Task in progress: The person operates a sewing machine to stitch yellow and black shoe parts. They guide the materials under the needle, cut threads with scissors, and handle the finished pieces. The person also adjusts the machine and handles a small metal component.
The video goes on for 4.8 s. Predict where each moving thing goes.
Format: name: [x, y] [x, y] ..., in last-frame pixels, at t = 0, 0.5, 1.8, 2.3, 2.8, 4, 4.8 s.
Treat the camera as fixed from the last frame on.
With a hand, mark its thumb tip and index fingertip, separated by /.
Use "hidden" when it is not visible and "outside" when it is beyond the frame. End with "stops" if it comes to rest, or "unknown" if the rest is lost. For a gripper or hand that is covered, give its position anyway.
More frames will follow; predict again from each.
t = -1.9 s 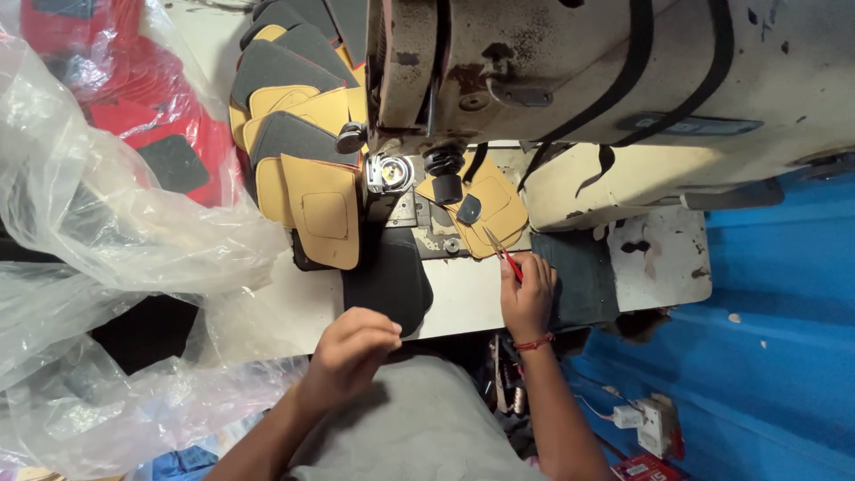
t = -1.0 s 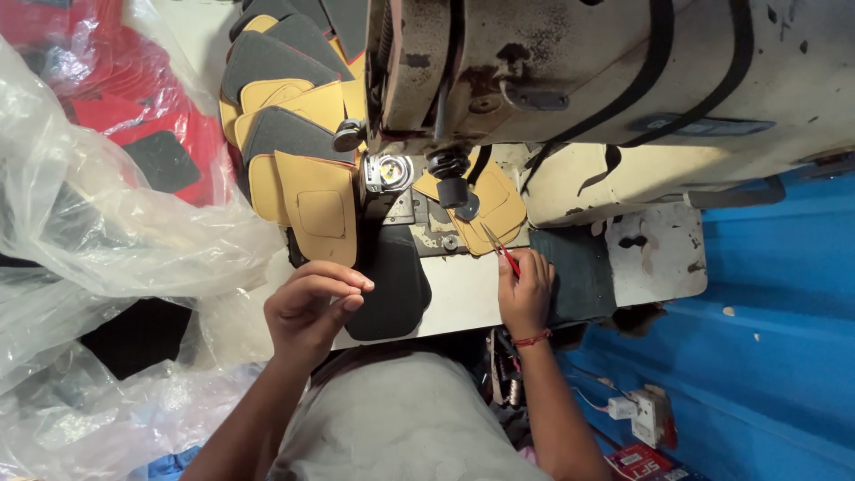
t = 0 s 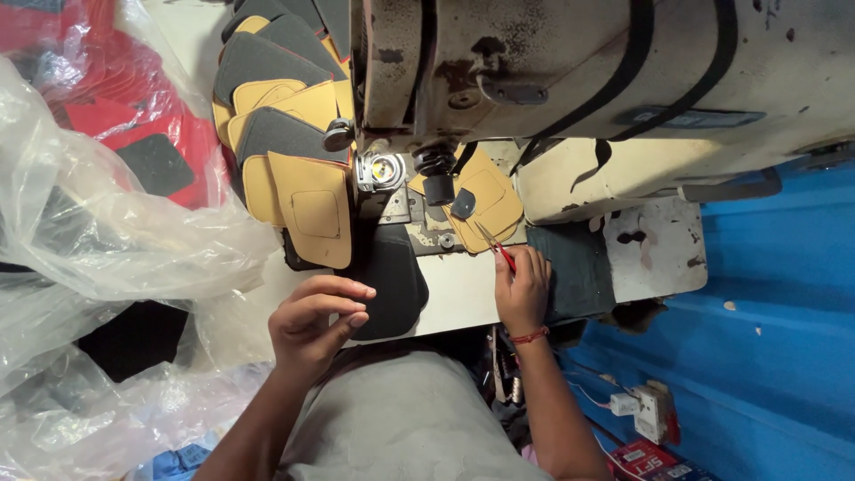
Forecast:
red thread snips: [498, 249] [499, 248] [423, 317] [405, 333] [441, 328] [433, 295] hidden
left hand: [361, 315]/[356, 311] [362, 319]/[357, 313] [380, 344]/[377, 334] [376, 369]/[376, 361] [373, 374]/[371, 366] [378, 254]/[375, 244] [343, 172]/[341, 171]
right hand: [498, 257]/[505, 258] [497, 256]/[504, 256] [440, 310]/[419, 319] [411, 317]/[399, 337] [424, 343]/[410, 319] [402, 285]/[401, 267] [396, 180]/[391, 163]

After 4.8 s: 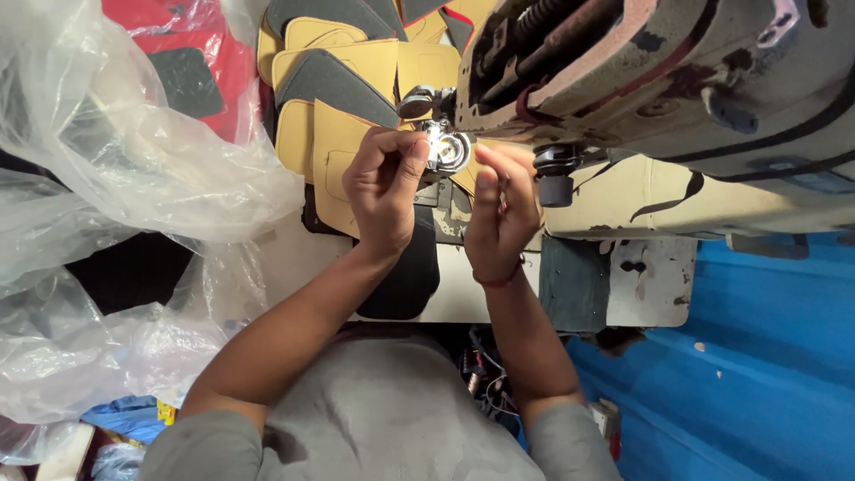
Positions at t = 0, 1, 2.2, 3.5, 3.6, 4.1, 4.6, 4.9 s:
red thread snips: hidden [477, 177] hidden [553, 257] [545, 260] stops
small metal bobbin: [449, 152] [439, 142] [422, 147] [467, 310] hidden hidden hidden hidden
left hand: [421, 145]/[420, 143] [426, 146]/[425, 141] [421, 155]/[413, 148] [486, 279]/[498, 296] [505, 308]/[491, 327] [519, 339]/[500, 342] [521, 303]/[506, 300] [502, 304]/[489, 304]
right hand: [486, 169]/[483, 150] [447, 147]/[458, 139] [468, 241]/[465, 232] [502, 288]/[518, 268] [528, 261]/[539, 251] [506, 292]/[509, 285] [502, 270]/[514, 255] [495, 247]/[498, 244]

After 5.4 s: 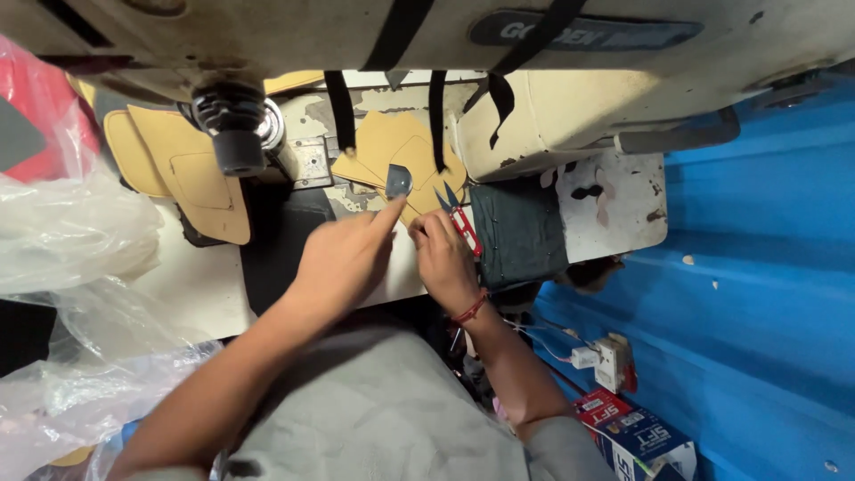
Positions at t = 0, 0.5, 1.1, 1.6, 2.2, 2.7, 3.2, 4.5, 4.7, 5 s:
left hand: [396, 240]/[402, 204] [378, 194]/[394, 159] [410, 276]/[416, 259] [415, 292]/[419, 284] [414, 253]/[430, 255] [431, 224]/[464, 227] [443, 252]/[462, 242] [385, 333]/[412, 316] stops
right hand: [419, 231]/[416, 228] [424, 273]/[425, 275] [611, 133]/[623, 120] [599, 114]/[616, 95] [618, 197]/[622, 183] [427, 267]/[437, 238] [608, 208]/[602, 199] [602, 129]/[617, 112] stops

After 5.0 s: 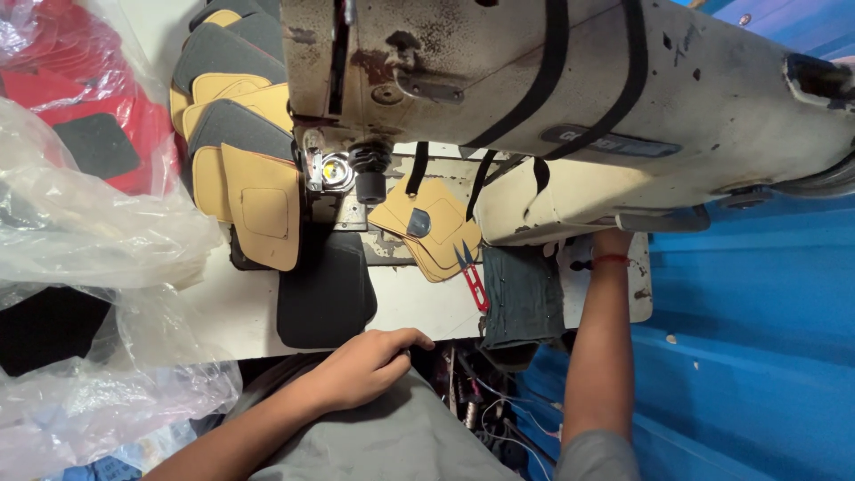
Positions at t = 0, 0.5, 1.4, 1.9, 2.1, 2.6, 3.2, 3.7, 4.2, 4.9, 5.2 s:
left hand: [404, 358]/[427, 347] [402, 359]/[425, 348] [398, 372]/[424, 358] [430, 339]/[454, 333] [440, 329]/[466, 323] [402, 410]/[440, 409] [384, 367]/[386, 356] [378, 366]/[378, 355] [328, 359]/[331, 351] [266, 262]/[268, 273] [300, 234]/[313, 245]
right hand: [601, 196]/[610, 184] [592, 198]/[612, 186] [643, 205]/[645, 201] [619, 189]/[636, 163] [632, 193]/[655, 164] [587, 214]/[612, 188] [598, 246]/[620, 227] [637, 195]/[652, 180] [621, 230]/[636, 213] [509, 263]/[514, 259] [316, 260]/[324, 247]

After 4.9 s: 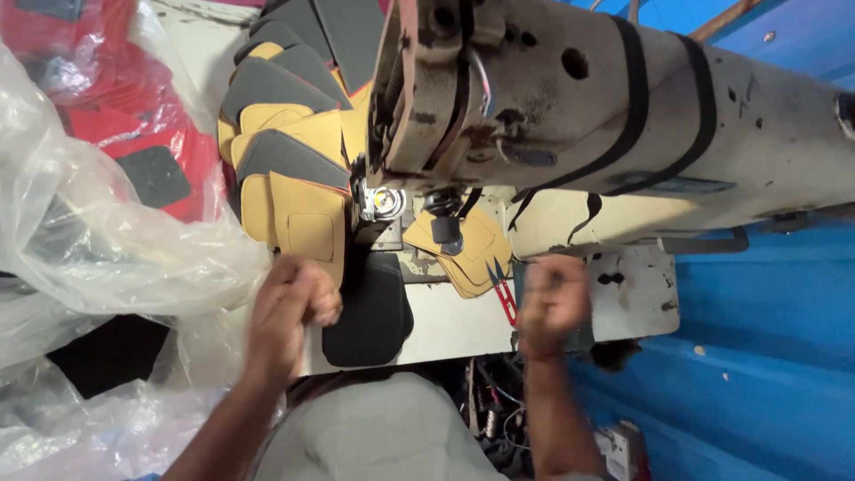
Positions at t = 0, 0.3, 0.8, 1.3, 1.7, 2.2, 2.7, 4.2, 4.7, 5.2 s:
small metal bobbin: hidden [365, 254] [388, 197] stops
left hand: [308, 273]/[309, 283] [346, 247]/[359, 257] [243, 257]/[260, 250] [407, 317]/[408, 322] [441, 383]/[436, 388] [362, 260]/[371, 244] [416, 330]/[429, 318] [409, 286]/[409, 278] [450, 313]/[454, 317] [444, 308]/[444, 289]
right hand: [542, 270]/[547, 266] [362, 272]/[370, 259] [396, 209]/[396, 194] [445, 206]/[434, 204] [418, 250]/[386, 256] [394, 328]/[382, 321] [416, 238]/[401, 247] [393, 345]/[411, 281] [477, 415]/[485, 417] [498, 385]/[488, 362]

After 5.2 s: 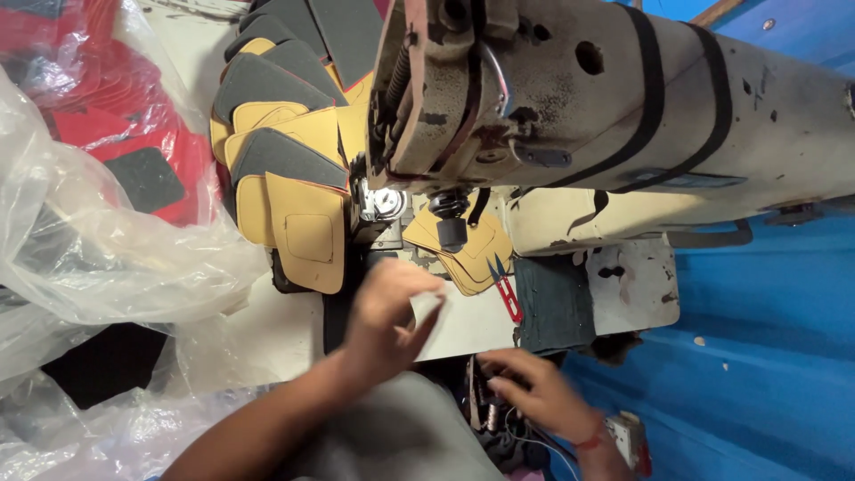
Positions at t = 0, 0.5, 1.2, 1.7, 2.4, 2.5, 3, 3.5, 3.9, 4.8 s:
small metal cover plate: [453, 246] [453, 246] [453, 246] [453, 246] [453, 246] [453, 246] [449, 243] [446, 241] [441, 237] [400, 206]
yellow stitched shoe piece: [306, 234] [306, 234] [306, 234] [306, 234] [306, 234] [306, 234] [306, 234] [306, 234] [293, 244] [290, 247]
left hand: [441, 310]/[441, 291] [486, 356]/[509, 340] [395, 189]/[354, 143] [366, 215]/[352, 223] [358, 231]/[344, 236] [362, 236]/[349, 240] [390, 302]/[379, 304] [331, 316]/[326, 304] [314, 298]/[292, 270] [289, 271]/[258, 243]
right hand: [497, 383]/[487, 360] [494, 374]/[511, 304] unknown

